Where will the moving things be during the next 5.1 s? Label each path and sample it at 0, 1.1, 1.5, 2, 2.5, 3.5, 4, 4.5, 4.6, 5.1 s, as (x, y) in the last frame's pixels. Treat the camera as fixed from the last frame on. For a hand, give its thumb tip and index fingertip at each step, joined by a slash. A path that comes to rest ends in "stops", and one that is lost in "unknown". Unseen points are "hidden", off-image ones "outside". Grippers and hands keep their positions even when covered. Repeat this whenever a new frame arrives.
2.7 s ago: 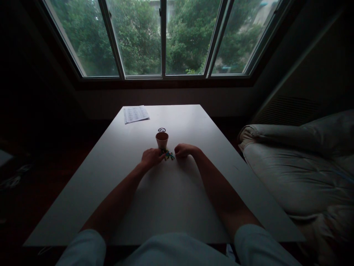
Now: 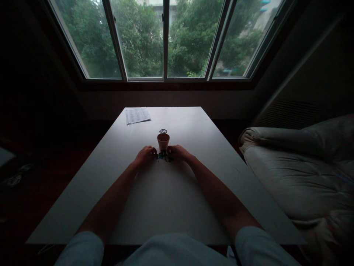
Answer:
left hand: (155, 155)/(157, 154) (155, 155)/(158, 153) (157, 155)/(159, 154) (156, 152)/(158, 151) (160, 141)/(161, 140) (158, 152)/(159, 152) (155, 151)/(158, 151) (158, 153)/(159, 153) (158, 153)/(160, 153) (162, 159)/(165, 154)
right hand: (170, 154)/(168, 153) (173, 148)/(172, 147) (173, 148)/(172, 148) (173, 148)/(172, 148) (173, 148)/(172, 148) (166, 156)/(164, 152) (166, 155)/(163, 152) (166, 152)/(165, 152) (166, 152)/(165, 152) (166, 139)/(164, 138)

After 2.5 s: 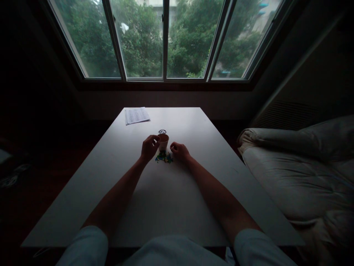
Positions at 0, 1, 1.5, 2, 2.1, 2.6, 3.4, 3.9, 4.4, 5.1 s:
left hand: (159, 141)/(160, 141) (156, 153)/(158, 153) (154, 152)/(157, 152) (157, 153)/(158, 153) (157, 154)/(158, 154) (161, 159)/(164, 155) (164, 161)/(165, 155) (162, 158)/(164, 157) (163, 154)/(165, 153) (159, 139)/(159, 140)
right hand: (172, 149)/(171, 148) (165, 156)/(163, 153) (164, 155)/(162, 152) (165, 153)/(163, 153) (165, 152)/(164, 152) (165, 140)/(163, 139) (172, 134)/(169, 131) (175, 142)/(172, 141) (173, 144)/(171, 144) (173, 144)/(171, 144)

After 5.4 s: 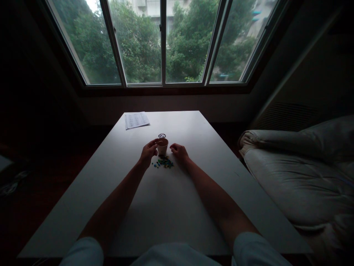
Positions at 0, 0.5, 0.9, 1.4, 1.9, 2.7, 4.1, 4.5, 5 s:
left hand: (159, 145)/(160, 140) (156, 156)/(157, 155) (157, 167)/(159, 161) (158, 164)/(160, 162) (156, 162)/(158, 162) (157, 163)/(158, 163) (158, 163)/(160, 163) (158, 160)/(160, 161) (159, 143)/(159, 142)
right hand: (172, 149)/(170, 148) (170, 154)/(169, 153) (167, 158)/(168, 156) (167, 159)/(167, 157) (168, 159)/(168, 156) (170, 156)/(168, 154) (165, 140)/(165, 139) (175, 138)/(173, 137) (177, 146)/(174, 145)

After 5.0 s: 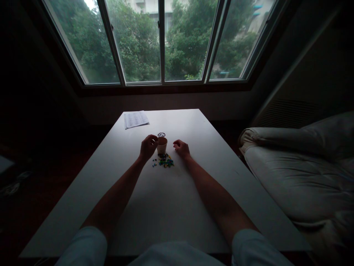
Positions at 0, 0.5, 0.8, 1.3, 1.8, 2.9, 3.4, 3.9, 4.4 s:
left hand: (158, 142)/(158, 141) (157, 139)/(158, 138) (155, 140)/(156, 140) (151, 152)/(152, 152) (158, 158)/(159, 155) (161, 161)/(163, 156) stops
right hand: (176, 145)/(174, 144) (175, 147)/(172, 145) (174, 147)/(172, 146) (171, 151)/(170, 150) (165, 154)/(167, 153) (166, 156)/(167, 155) (168, 153)/(168, 154) (166, 146)/(166, 146) (166, 141)/(165, 141)

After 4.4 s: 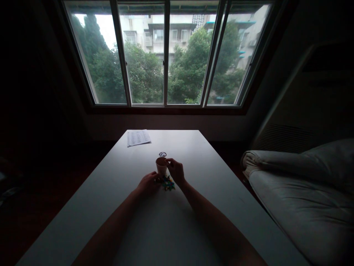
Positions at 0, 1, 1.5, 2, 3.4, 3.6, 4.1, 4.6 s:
right hand: (167, 162)/(166, 162) (173, 169)/(172, 170) (168, 179)/(168, 176) (167, 184)/(167, 180) (167, 180)/(166, 181) (168, 176)/(167, 176) (171, 173)/(170, 172) (173, 166)/(173, 163)

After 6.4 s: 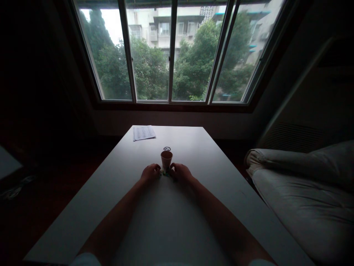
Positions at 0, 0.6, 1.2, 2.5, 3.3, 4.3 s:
right hand: (171, 171)/(171, 169) (169, 175)/(167, 172) (169, 171)/(167, 171) (171, 164)/(168, 164) (174, 167)/(173, 159) (172, 173)/(172, 164)

